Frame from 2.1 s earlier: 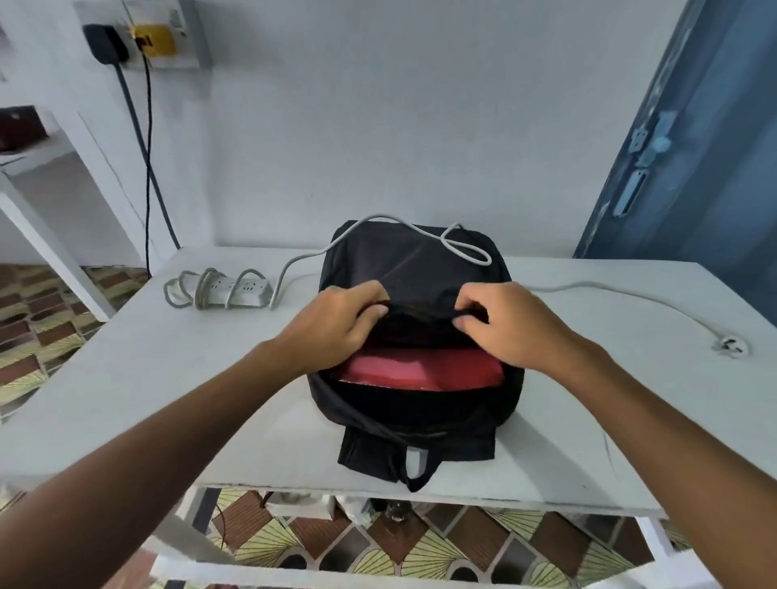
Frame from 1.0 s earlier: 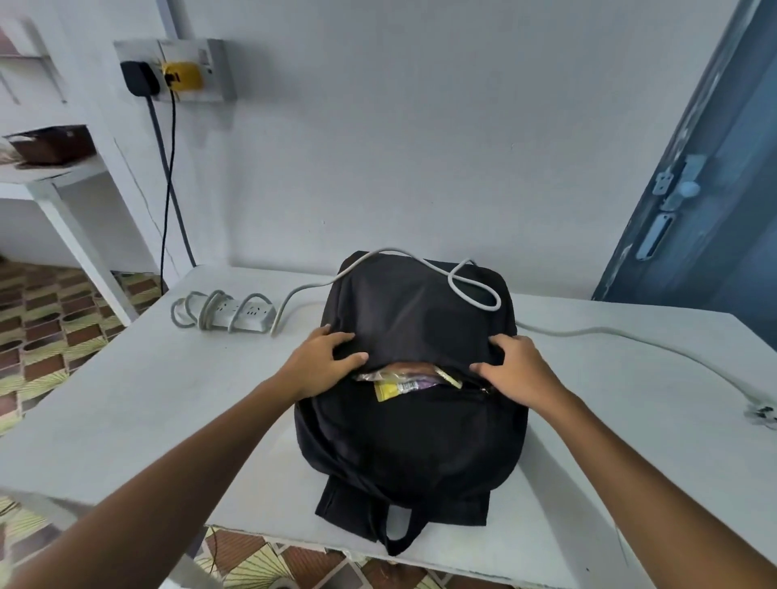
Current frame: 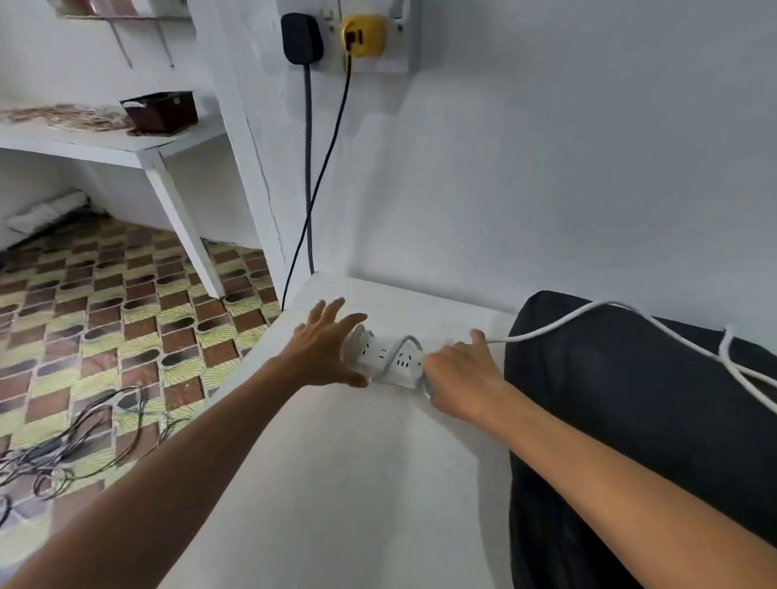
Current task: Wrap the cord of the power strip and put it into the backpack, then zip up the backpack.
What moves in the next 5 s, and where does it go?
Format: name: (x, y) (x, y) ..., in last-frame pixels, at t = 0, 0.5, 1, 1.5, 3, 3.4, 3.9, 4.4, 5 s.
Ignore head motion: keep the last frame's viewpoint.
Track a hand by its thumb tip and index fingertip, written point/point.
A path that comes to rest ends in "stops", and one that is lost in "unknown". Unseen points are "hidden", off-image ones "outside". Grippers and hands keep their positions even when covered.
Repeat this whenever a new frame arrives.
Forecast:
white power strip with cord: (384, 358) (373, 340) (380, 305) (401, 310) (410, 334) (409, 330) (413, 322) (412, 326) (416, 346)
left hand: (366, 386)/(363, 318) (354, 362)/(357, 324) (363, 338)/(365, 292) (385, 340)/(381, 272) (365, 318)/(363, 316) (368, 306)/(364, 307) (376, 302)/(371, 296) (392, 350)/(390, 291) (411, 400)/(417, 301)
right hand: (448, 376)/(444, 386) (485, 343)/(474, 347) (400, 320)/(413, 251) (394, 333)/(415, 296) (391, 365)/(416, 293) (396, 368)/(421, 297) (406, 363)/(428, 293) (390, 361)/(416, 299) (385, 373)/(405, 350)

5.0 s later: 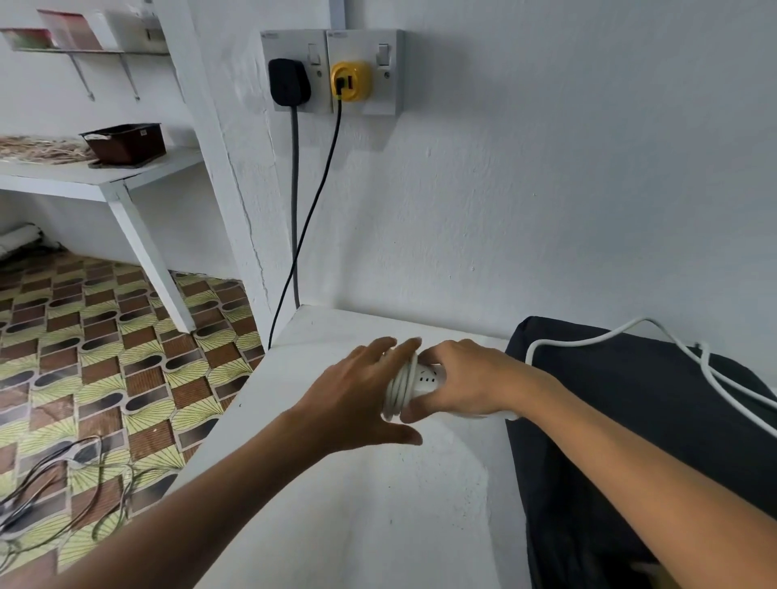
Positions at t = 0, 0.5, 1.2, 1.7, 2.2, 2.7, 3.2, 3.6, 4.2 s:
white power strip with cord: (422, 383) (417, 365) (399, 305) (392, 320) (389, 336) (394, 368) (382, 402) (433, 362) (391, 322)
left hand: (421, 440)/(419, 335) (414, 384)/(407, 347) (397, 329)/(377, 306) (385, 334)/(366, 304) (383, 332)/(352, 310) (398, 408)/(390, 337) (356, 433)/(369, 377) (359, 412)/(389, 303) (361, 327)/(372, 331)
right hand: (395, 416)/(410, 387) (396, 369)/(418, 336) (380, 349)/(378, 344) (381, 361)/(381, 364) (378, 344)/(373, 351) (384, 334)/(379, 339) (383, 375)/(410, 370) (419, 318)/(418, 326) (391, 370)/(394, 362)

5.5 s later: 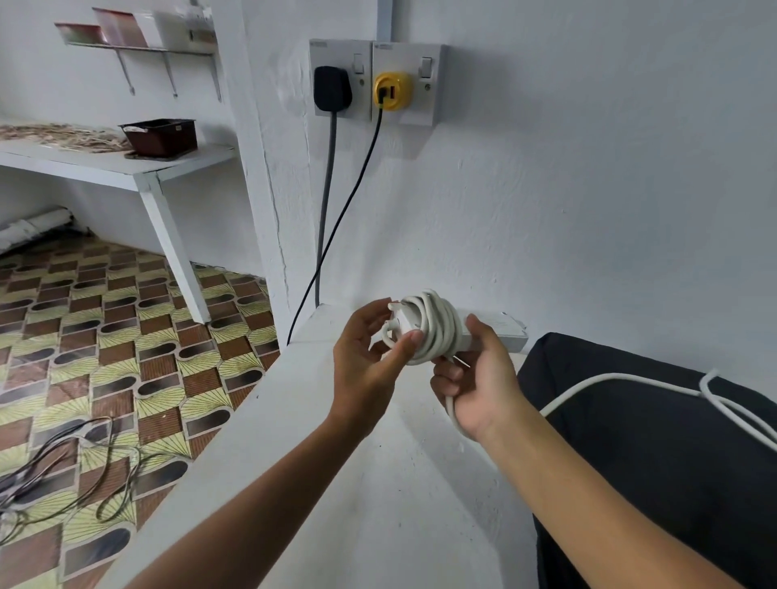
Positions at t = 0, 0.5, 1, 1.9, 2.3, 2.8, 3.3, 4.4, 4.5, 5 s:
white power strip with cord: (456, 330) (465, 324) (456, 325) (430, 318) (409, 323) (458, 351) (426, 306) (457, 367) (453, 359) (386, 291)
left hand: (419, 334)/(396, 303) (423, 320)/(385, 279) (427, 375)/(436, 301) (401, 344)/(406, 306) (389, 347)/(396, 307) (447, 381)/(414, 251) (413, 330)/(409, 292) (441, 381)/(423, 338) (423, 363)/(420, 299) (354, 288)/(385, 298)
right hand: (459, 319)/(443, 334) (464, 312)/(448, 328) (439, 309)/(421, 325) (419, 375)/(406, 369) (473, 359)/(457, 359) (438, 291)/(435, 280) (439, 330)/(428, 337) (458, 323)/(452, 328) (462, 327)/(460, 333) (456, 355)/(459, 369)

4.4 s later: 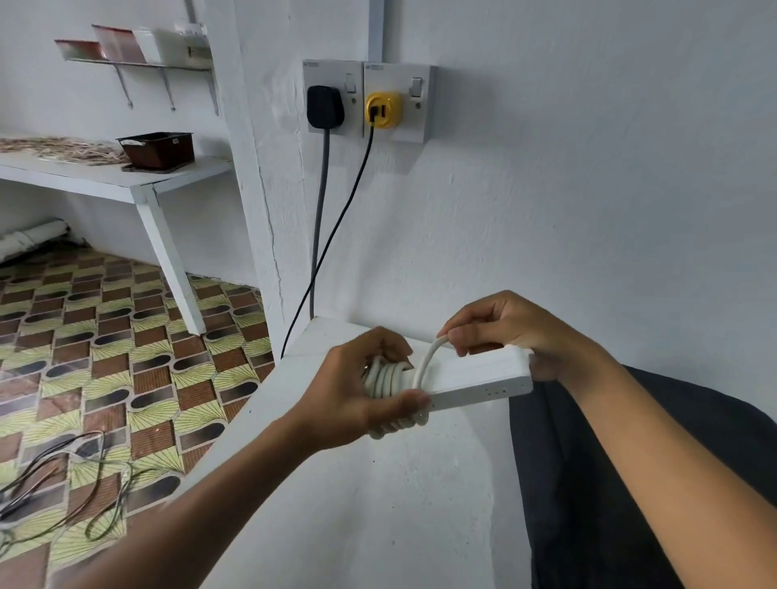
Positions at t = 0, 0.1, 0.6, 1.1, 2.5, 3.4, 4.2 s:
white power strip with cord: (447, 381) (442, 374) (376, 305) (310, 228) (683, 346) outside outside
left hand: (429, 397)/(412, 353) (411, 379)/(409, 314) (344, 304)/(375, 313) (276, 236)/(316, 243) (675, 339)/(662, 342) outside outside
right hand: (448, 337)/(441, 342) (452, 340)/(449, 348) (447, 369)/(450, 383) (566, 297)/(556, 309) (677, 452)/(658, 436) outside outside

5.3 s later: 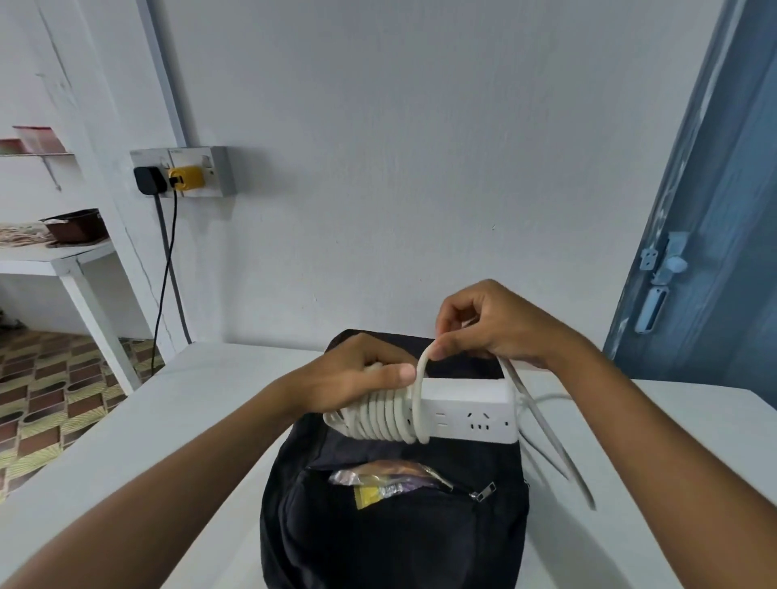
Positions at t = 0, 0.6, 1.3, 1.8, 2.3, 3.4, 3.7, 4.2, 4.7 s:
white power strip with cord: (425, 410) (395, 326) (418, 404) (427, 362) (412, 353) (386, 348) (422, 416) (402, 347) (394, 353)
left hand: (424, 366)/(415, 390) (372, 308)/(367, 291) (407, 407)/(421, 327) (412, 347)/(432, 337) (408, 358)/(415, 323) (391, 368)/(379, 325) (413, 436)/(429, 389) (387, 343)/(403, 331) (399, 375)/(390, 334)
right hand: (423, 353)/(440, 345) (418, 367)/(396, 341) (427, 365)/(428, 355) (433, 350)/(448, 361) (446, 364)/(434, 371) (429, 394)/(423, 400) (418, 384)/(422, 372) (432, 347)/(414, 358) (438, 376)/(429, 385)

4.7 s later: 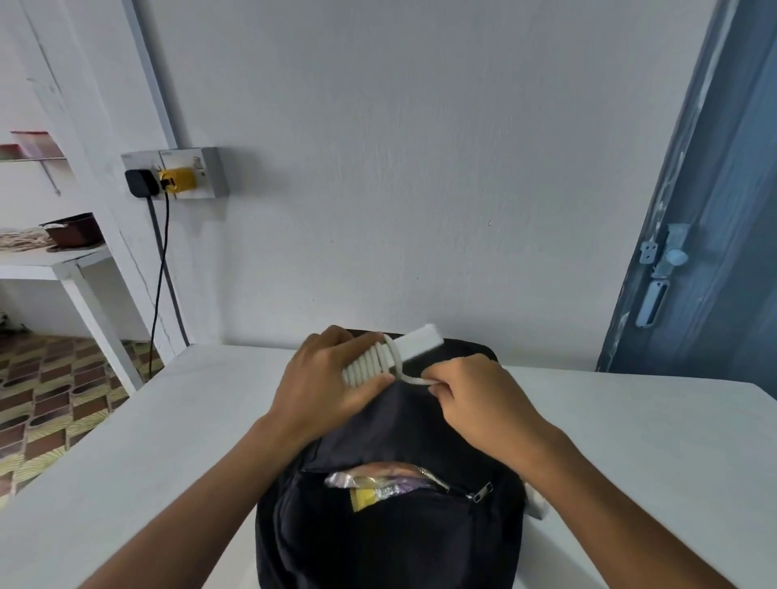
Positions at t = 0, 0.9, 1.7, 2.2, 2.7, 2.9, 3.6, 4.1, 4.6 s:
white power strip with cord: (386, 355) (373, 315) (390, 422) (395, 485) (425, 463) (440, 467) outside (379, 534) (352, 489)
left hand: (391, 377)/(382, 335) (358, 304)/(385, 305) (409, 409)/(418, 385) (393, 439)/(395, 427) (337, 377)/(359, 394) (373, 546)/(368, 544) (368, 417)/(367, 431) (378, 331)/(382, 343) (379, 307)/(385, 315)
right hand: (430, 377)/(422, 386) (425, 362)/(408, 325) (426, 380)/(429, 393) (420, 440)/(395, 385) (462, 461)/(439, 437) (477, 474)/(466, 448) outside/(424, 562) (410, 528)/(396, 537) (375, 480)/(391, 459)

